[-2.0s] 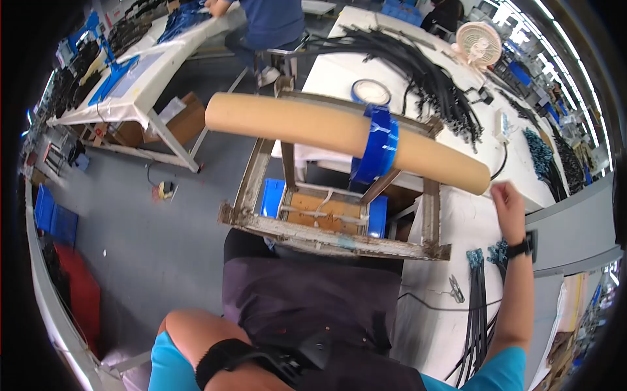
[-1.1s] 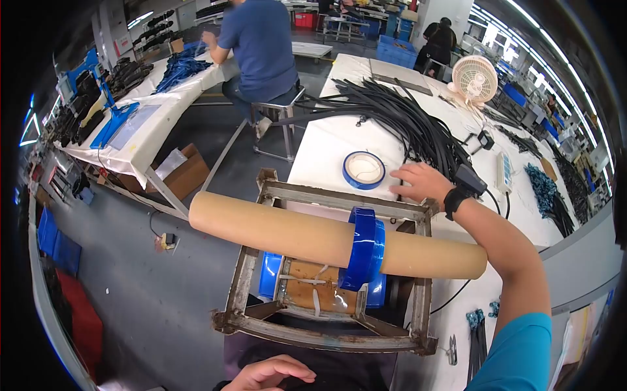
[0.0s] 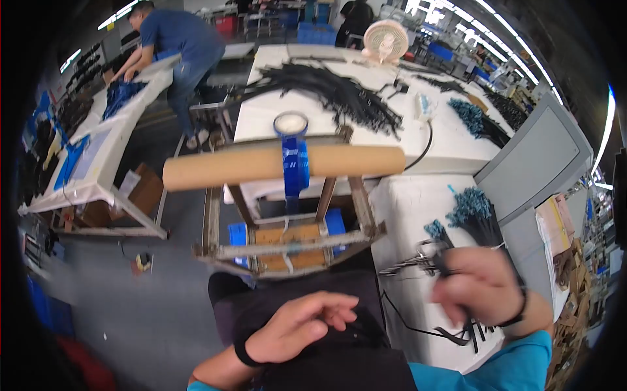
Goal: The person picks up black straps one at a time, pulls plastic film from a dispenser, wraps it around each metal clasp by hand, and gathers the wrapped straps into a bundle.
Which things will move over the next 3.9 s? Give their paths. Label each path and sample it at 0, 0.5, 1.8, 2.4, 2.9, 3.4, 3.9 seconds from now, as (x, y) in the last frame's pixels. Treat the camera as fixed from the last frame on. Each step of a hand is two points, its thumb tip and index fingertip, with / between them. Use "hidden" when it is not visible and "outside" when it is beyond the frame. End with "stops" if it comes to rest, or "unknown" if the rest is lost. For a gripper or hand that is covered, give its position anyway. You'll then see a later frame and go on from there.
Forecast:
black strap with metal clasp: (453, 293) (312, 332) (316, 330) (320, 326) (328, 298) (309, 307) (306, 309)
strip of clear bluish plastic film: hidden (288, 239) (288, 239) (288, 239) (290, 256) (278, 296) hidden
left hand: (320, 325)/(349, 300) (289, 322)/(289, 320) (299, 335)/(294, 327) (292, 320)/(296, 321) (296, 273)/(293, 265) (291, 319)/(295, 313) (295, 313)/(300, 318)
right hand: (454, 283)/(442, 289) (325, 340)/(321, 322) (310, 342)/(307, 325) (319, 334)/(315, 319) (322, 308)/(322, 293) (308, 316)/(303, 300) (307, 314)/(302, 302)

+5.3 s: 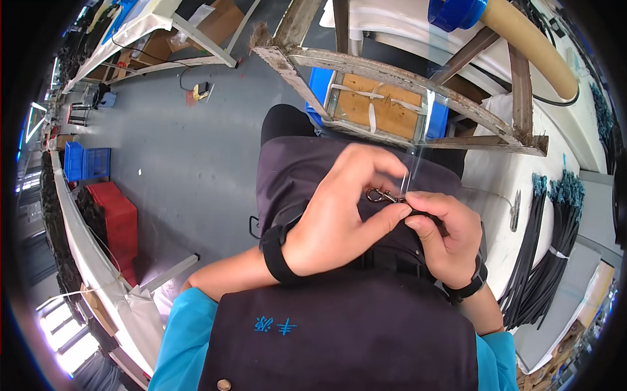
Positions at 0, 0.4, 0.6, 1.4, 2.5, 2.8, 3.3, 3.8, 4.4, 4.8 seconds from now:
black strap with metal clasp: (421, 213) (406, 218) (408, 218) (419, 209) (428, 215) (426, 213) (409, 210) (399, 198) (425, 224) (411, 226)
small metal thread snips: (515, 211) (515, 211) (515, 211) (515, 211) (515, 211) (515, 211) (515, 211) (515, 211) (480, 184) (414, 206)
strip of clear bluish plastic film: (413, 166) (417, 173) (420, 163) (419, 163) (416, 168) (408, 168) (419, 142) (401, 134) (402, 138) (391, 154)
left hand: (396, 210)/(398, 180) (399, 206)/(397, 185) (408, 194)/(412, 178) (404, 196)/(407, 190) (397, 204)/(399, 189) (401, 195)/(399, 193) (397, 214)/(410, 183) (378, 176)/(386, 171) (384, 193)/(385, 192) (384, 202)/(393, 190)
right hand: (409, 217)/(410, 199) (398, 227)/(412, 211) (401, 228)/(413, 216) (413, 217)/(424, 186) (424, 197)/(415, 204) (412, 218)/(420, 199) (415, 205)/(410, 215) (446, 186)/(442, 181) (487, 193)/(487, 180) (416, 193)/(408, 184)

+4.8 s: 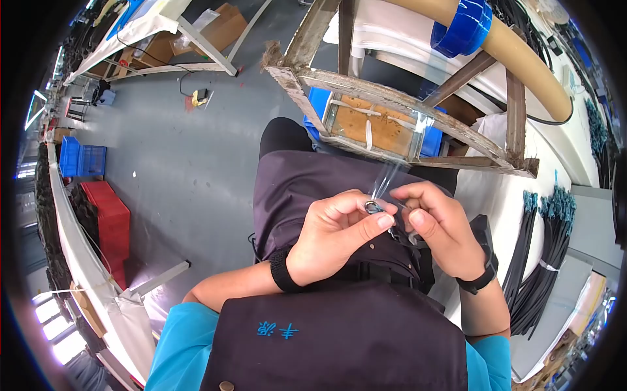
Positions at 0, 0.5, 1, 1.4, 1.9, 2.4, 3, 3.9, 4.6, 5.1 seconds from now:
black strap with metal clasp: (407, 244) (404, 245) (450, 249) (447, 252) (418, 270) (438, 245) (493, 308) (523, 261) (530, 259) hidden
small metal thread snips: (409, 225) (405, 218) (507, 243) (504, 249) stops
strip of clear bluish plastic film: (390, 176) (397, 165) (431, 104) stops
left hand: (382, 221)/(391, 210) (387, 229)/(388, 224) (388, 226)/(397, 218) (419, 232)/(427, 221) (415, 270)/(426, 240) (375, 179)/(376, 199) (463, 252)/(442, 254) (414, 222)/(418, 218) (408, 211)/(411, 208) (400, 199)/(402, 195)
right hand: (413, 214)/(405, 205) (404, 209)/(400, 210) (507, 243)/(511, 244) (467, 256)/(488, 230) (428, 257)/(414, 272) (457, 272)/(453, 262) (515, 298)/(532, 287) (541, 216)/(544, 214) (526, 202)/(545, 197) (567, 126)/(566, 116)

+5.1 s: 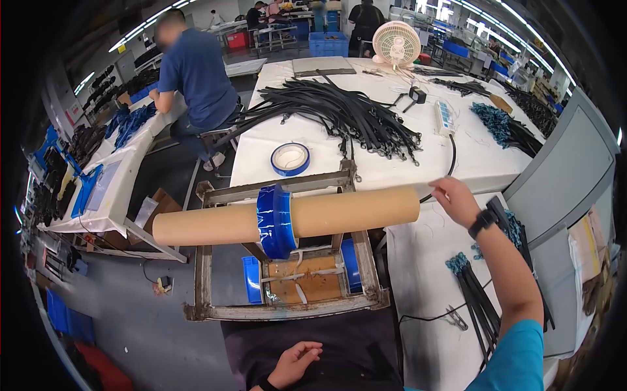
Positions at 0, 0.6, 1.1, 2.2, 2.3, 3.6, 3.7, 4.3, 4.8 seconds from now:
black strap with metal clasp: hidden (387, 126) (497, 119) outside outside (312, 365) (310, 364) (292, 367) (294, 367)
strip of clear bluish plastic film: (279, 307) (279, 307) (279, 307) (279, 307) (279, 307) (279, 307) (279, 307) (272, 358) (280, 355)
left hand: (315, 352)/(320, 346) (303, 344)/(308, 338) (306, 347)/(311, 341) outside/(296, 380) outside/(295, 382) (279, 324)/(272, 314) (287, 333)/(285, 328) (284, 377)/(288, 371) (289, 373)/(293, 371)
right hand: (438, 194)/(433, 185) (415, 146)/(412, 141) (565, 77)/(555, 69) outside/(305, 387) outside/(306, 386) (305, 371)/(305, 357) (302, 370)/(302, 356) (286, 376)/(286, 361) (295, 368)/(294, 366)

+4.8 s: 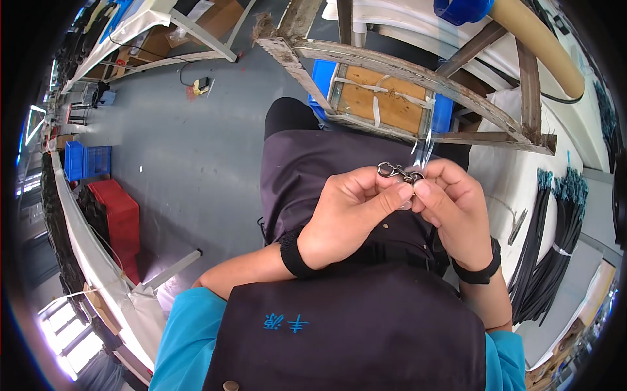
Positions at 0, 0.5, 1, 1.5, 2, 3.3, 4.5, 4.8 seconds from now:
black strap with metal clasp: (418, 183) (423, 195) (421, 185) (428, 211) (413, 217) (429, 194) (451, 199) (431, 206)
strip of clear bluish plastic film: (423, 149) (437, 143) (436, 147) (431, 163) (426, 161) (428, 155) (428, 140) (421, 153)
left hand: (402, 191)/(407, 191) (383, 202)/(393, 193) (403, 202)/(411, 195) (409, 196)/(402, 162) (427, 176)/(428, 171) (410, 190)/(417, 167) (405, 193)/(416, 163) (405, 198)/(414, 172)
right hand: (425, 184)/(420, 181) (429, 181)/(425, 190) (425, 184)/(421, 190) (411, 212)/(420, 208) (408, 227)/(420, 213) (426, 193)/(427, 204) (429, 204)/(435, 191) (429, 182)/(421, 206)

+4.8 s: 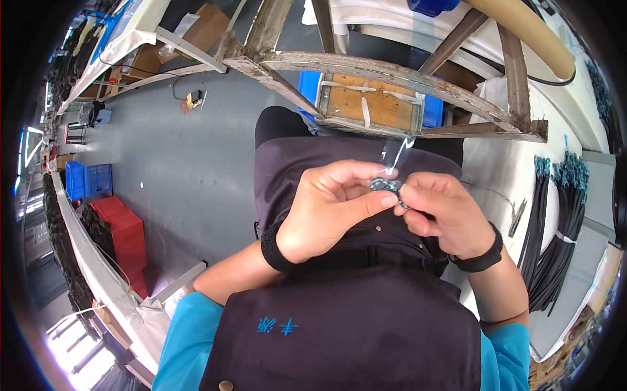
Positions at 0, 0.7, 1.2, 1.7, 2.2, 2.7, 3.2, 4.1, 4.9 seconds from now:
black strap with metal clasp: (411, 208) (447, 230) (419, 233) (418, 230) (475, 233) (436, 224) (460, 243) (556, 242) (545, 243)
small metal thread snips: (516, 218) (522, 214) (427, 203) (403, 194) (527, 197) (526, 205) stops
strip of clear bluish plastic film: (398, 154) (391, 153) (392, 163) (403, 154) (411, 70) (411, 70) (411, 70) hidden hidden
left hand: (384, 202)/(391, 175) (372, 196)/(377, 181) (375, 205)/(382, 190) (380, 216)/(386, 200) (395, 215)/(401, 200) (417, 214)/(420, 197) (415, 214)/(429, 183) (382, 179)/(390, 172) (390, 167)/(396, 163)
right hand: (407, 184)/(402, 209) (519, 219)/(525, 215) (440, 194)/(431, 187) (410, 188)/(411, 198) (527, 195)/(532, 198) (425, 238)/(440, 216) (472, 228)/(455, 233) (571, 214)/(574, 208) (540, 189)/(559, 191)

